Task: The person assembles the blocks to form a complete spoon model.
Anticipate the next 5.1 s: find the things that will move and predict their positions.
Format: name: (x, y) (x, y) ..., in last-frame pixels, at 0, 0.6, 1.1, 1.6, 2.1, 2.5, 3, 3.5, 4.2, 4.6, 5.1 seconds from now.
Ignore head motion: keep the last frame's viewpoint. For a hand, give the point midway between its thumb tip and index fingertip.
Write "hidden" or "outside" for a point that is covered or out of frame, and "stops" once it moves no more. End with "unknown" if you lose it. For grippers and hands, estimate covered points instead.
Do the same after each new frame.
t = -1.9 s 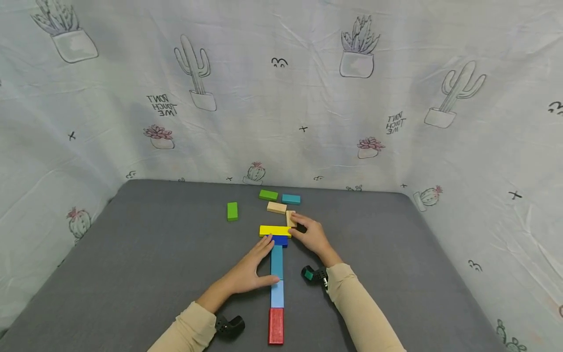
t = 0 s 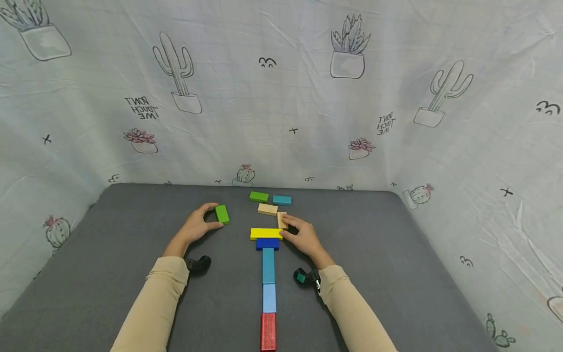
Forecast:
green rectangular block: (223, 214) (221, 212) (238, 215) (251, 218) stops
left hand: (216, 215) (214, 212) (231, 215) (245, 217) (246, 219) (246, 222) (248, 223) (252, 228) stops

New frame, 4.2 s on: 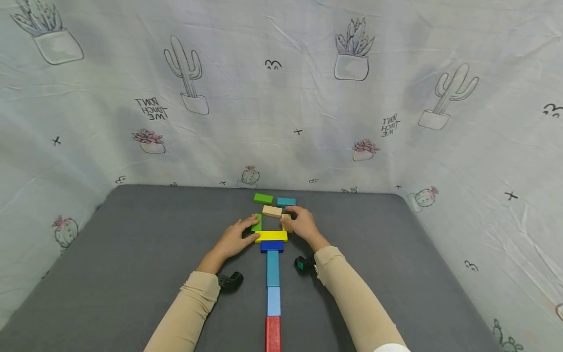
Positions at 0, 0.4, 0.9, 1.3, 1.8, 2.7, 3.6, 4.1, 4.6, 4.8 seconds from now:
natural wood block: (272, 211) (272, 210) (271, 210) (273, 210) (274, 216) (271, 223) stops
right hand: (280, 214) (275, 212) (275, 213) (276, 211) (277, 217) (275, 223) (276, 224) (288, 210) (291, 203) (289, 202)

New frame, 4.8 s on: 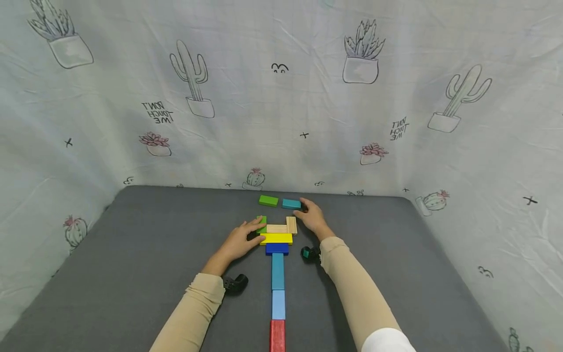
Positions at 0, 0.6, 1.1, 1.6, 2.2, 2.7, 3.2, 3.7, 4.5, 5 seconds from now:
short teal block: (291, 204) (291, 208) (290, 209) (282, 213) (277, 221) stops
right hand: (295, 205) (295, 209) (295, 211) (287, 214) (281, 220) (279, 222) (279, 223) (279, 214) (273, 202) (272, 203)

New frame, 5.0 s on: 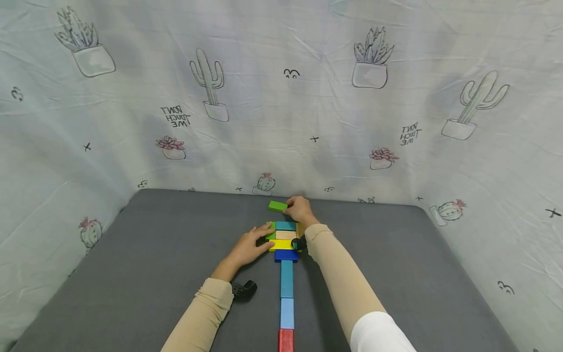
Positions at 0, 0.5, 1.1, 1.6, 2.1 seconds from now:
green rectangular block: (278, 206) (281, 203) (286, 205) (289, 213) (286, 216)
right hand: (282, 208) (285, 202) (290, 205) (293, 213) (291, 217)

